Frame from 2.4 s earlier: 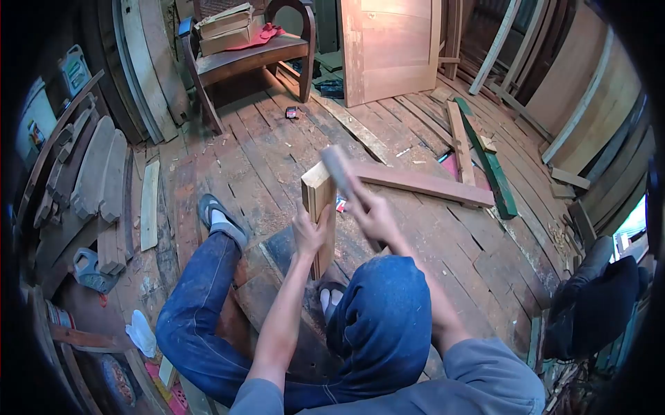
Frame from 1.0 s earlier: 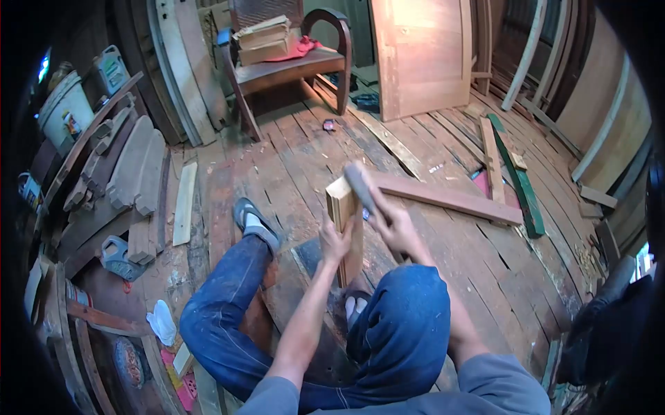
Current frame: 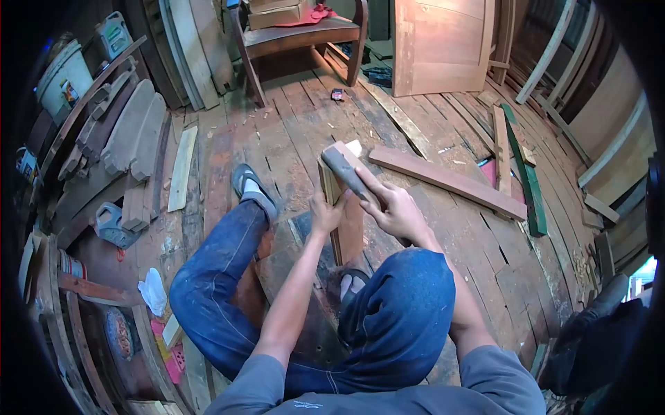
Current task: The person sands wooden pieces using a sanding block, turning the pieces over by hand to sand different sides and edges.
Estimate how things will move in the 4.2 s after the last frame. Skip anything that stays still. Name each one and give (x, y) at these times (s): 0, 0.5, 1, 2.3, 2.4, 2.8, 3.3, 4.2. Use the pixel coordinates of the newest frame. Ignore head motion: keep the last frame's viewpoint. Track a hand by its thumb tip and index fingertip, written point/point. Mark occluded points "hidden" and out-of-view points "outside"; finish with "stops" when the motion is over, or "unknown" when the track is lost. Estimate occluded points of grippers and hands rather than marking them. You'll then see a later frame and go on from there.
short pale wooden board: (346, 207) (356, 220) (350, 211) (338, 210) (338, 209) (321, 193) (341, 209) (358, 217)
long sanding block with gray sandpaper: (363, 189) (373, 200) (390, 191) (373, 185) (371, 184) (383, 227) (389, 216) (408, 211)
left hand: (349, 190)/(335, 179) (356, 202)/(356, 197) (356, 198)/(351, 190) (318, 175)/(319, 195) (318, 174)/(320, 192) (288, 166)/(300, 163) (318, 213)/(312, 200) (340, 226)/(338, 206)
right hand: (365, 205)/(362, 171) (373, 218)/(373, 178) (386, 207)/(394, 173) (369, 200)/(378, 168) (366, 197)/(376, 166) (377, 243)/(389, 223) (380, 225)/(393, 211) (402, 221)/(413, 204)

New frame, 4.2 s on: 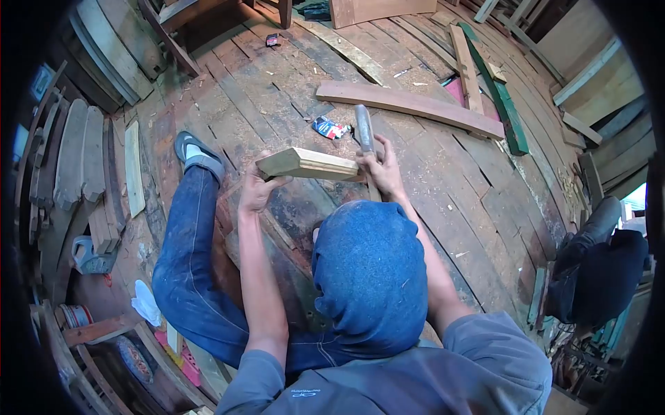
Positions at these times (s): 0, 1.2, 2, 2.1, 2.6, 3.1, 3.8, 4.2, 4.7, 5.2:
short pale wooden board: (310, 165) (346, 165) (362, 173) (362, 171) (368, 173) (368, 168) (363, 170) (364, 169) (351, 169) (358, 164)
long sanding block with gray sandpaper: (367, 145) (364, 144) (402, 165) (372, 176) (354, 196) (357, 192) (403, 163) (398, 160) (398, 157) (382, 173)
left hand: (290, 181)/(282, 159) (303, 196)/(297, 178) (330, 203)/(322, 197) (330, 203)/(322, 197) (332, 205)/(325, 199) (330, 201)/(321, 198) (330, 201)/(322, 198) (332, 202)/(326, 197) (313, 197)/(297, 193) (340, 203)/(316, 170)
right hand: (362, 159)/(372, 137) (358, 150)/(372, 124) (393, 171)/(399, 146) (367, 189)/(366, 161) (367, 197)/(361, 171) (366, 205)/(361, 180) (397, 165)/(402, 143) (391, 166)/(400, 143) (389, 163)/(400, 139) (382, 180)/(380, 159)

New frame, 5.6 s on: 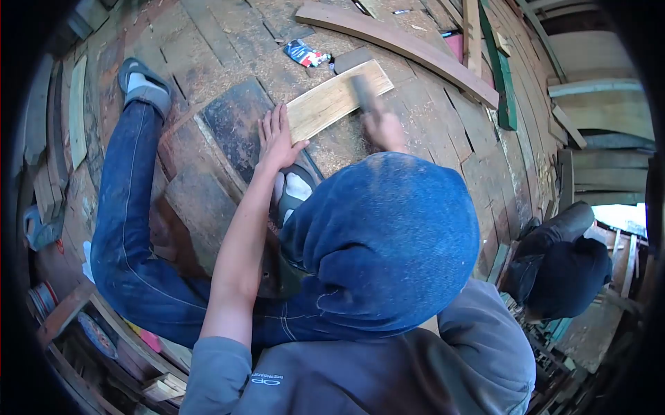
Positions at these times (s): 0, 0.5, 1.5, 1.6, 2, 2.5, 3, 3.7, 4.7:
long sanding block with gray sandpaper: (370, 110) (367, 114) (371, 106) (337, 121) (351, 111) (372, 93) (323, 125) (340, 137) (339, 129)
right hand: (365, 116)/(371, 94) (359, 120)/(369, 96) (361, 105)/(371, 83) (336, 130)/(332, 102) (349, 118)/(346, 93) (361, 90)/(368, 70) (323, 134)/(317, 109) (340, 142)/(345, 115) (332, 123)/(355, 128)

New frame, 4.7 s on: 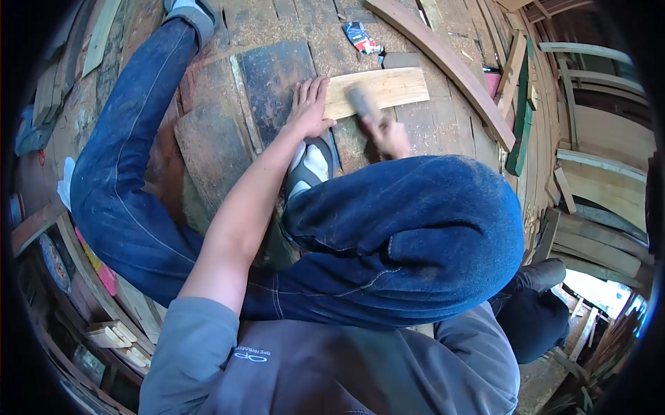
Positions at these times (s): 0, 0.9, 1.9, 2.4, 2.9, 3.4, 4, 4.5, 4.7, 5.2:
short pale wooden board: (370, 90) hidden (372, 90) (372, 91) (378, 90) (379, 90) (376, 90) (376, 93) (377, 92) (357, 76)
long sanding block with gray sandpaper: (372, 119) (395, 113) (366, 124) (396, 116) (385, 117) (379, 126) (415, 128) (575, 193) (599, 153) (362, 92)
right hand: (370, 111)/(384, 124) (390, 98)/(396, 118) (360, 126)/(377, 132) (385, 106)/(391, 124) (380, 108)/(386, 126) (375, 121)/(387, 138) (414, 117)/(416, 139) (571, 176)/(570, 196) (591, 139)/(598, 145) (346, 88)/(365, 95)

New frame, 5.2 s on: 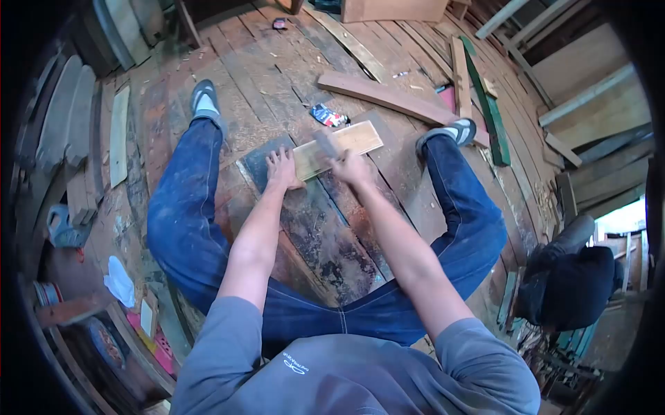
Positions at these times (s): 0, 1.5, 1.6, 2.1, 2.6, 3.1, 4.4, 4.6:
short pale wooden board: (332, 148) (336, 149) (337, 149) (337, 138) (324, 135) (319, 136) (327, 130) (326, 128)
long sanding block with gray sandpaper: (339, 160) (387, 153) (387, 151) (336, 151) (338, 149) (346, 143) (310, 157) (317, 144)
left hand: (302, 186)/(287, 148) (305, 185)/(294, 148) (304, 184)/(296, 148) (301, 162)/(293, 144) (295, 150)/(287, 142) (290, 160)/(284, 147) stops
right hand: (325, 161)/(343, 161) (382, 137)/(387, 151) (381, 138)/(384, 151) (328, 151)/(339, 126) (329, 149)/(338, 123) (336, 142)/(339, 118) (303, 159)/(297, 131) (312, 152)/(305, 127)

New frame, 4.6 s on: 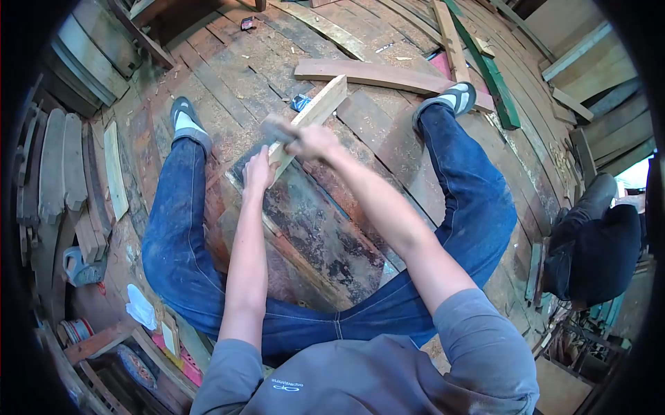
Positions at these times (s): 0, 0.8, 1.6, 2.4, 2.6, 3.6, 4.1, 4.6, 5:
short pale wooden board: (306, 121) (297, 142) (295, 157) (303, 155) (299, 157) (297, 161) (303, 142) (291, 132) (281, 134)
long sanding block with gray sandpaper: (297, 141) (322, 136) (355, 126) (367, 135) (356, 138) (373, 133) (384, 85) (369, 129) (355, 120)
left hand: (277, 162)/(266, 153) (291, 171)/(257, 144) (287, 196)/(271, 152) (289, 192)/(270, 151) (290, 192)/(271, 151) (342, 161)/(321, 122) (341, 136)/(313, 92) (322, 130)/(276, 82) (310, 127)/(263, 85)
right hand: (293, 151)/(281, 125) (311, 137)/(311, 112) (349, 127)/(352, 106) (358, 136)/(361, 116) (349, 137)/(357, 116) (364, 119)/(374, 119) (368, 73)/(376, 75) (355, 136)/(336, 91) (343, 125)/(319, 85)

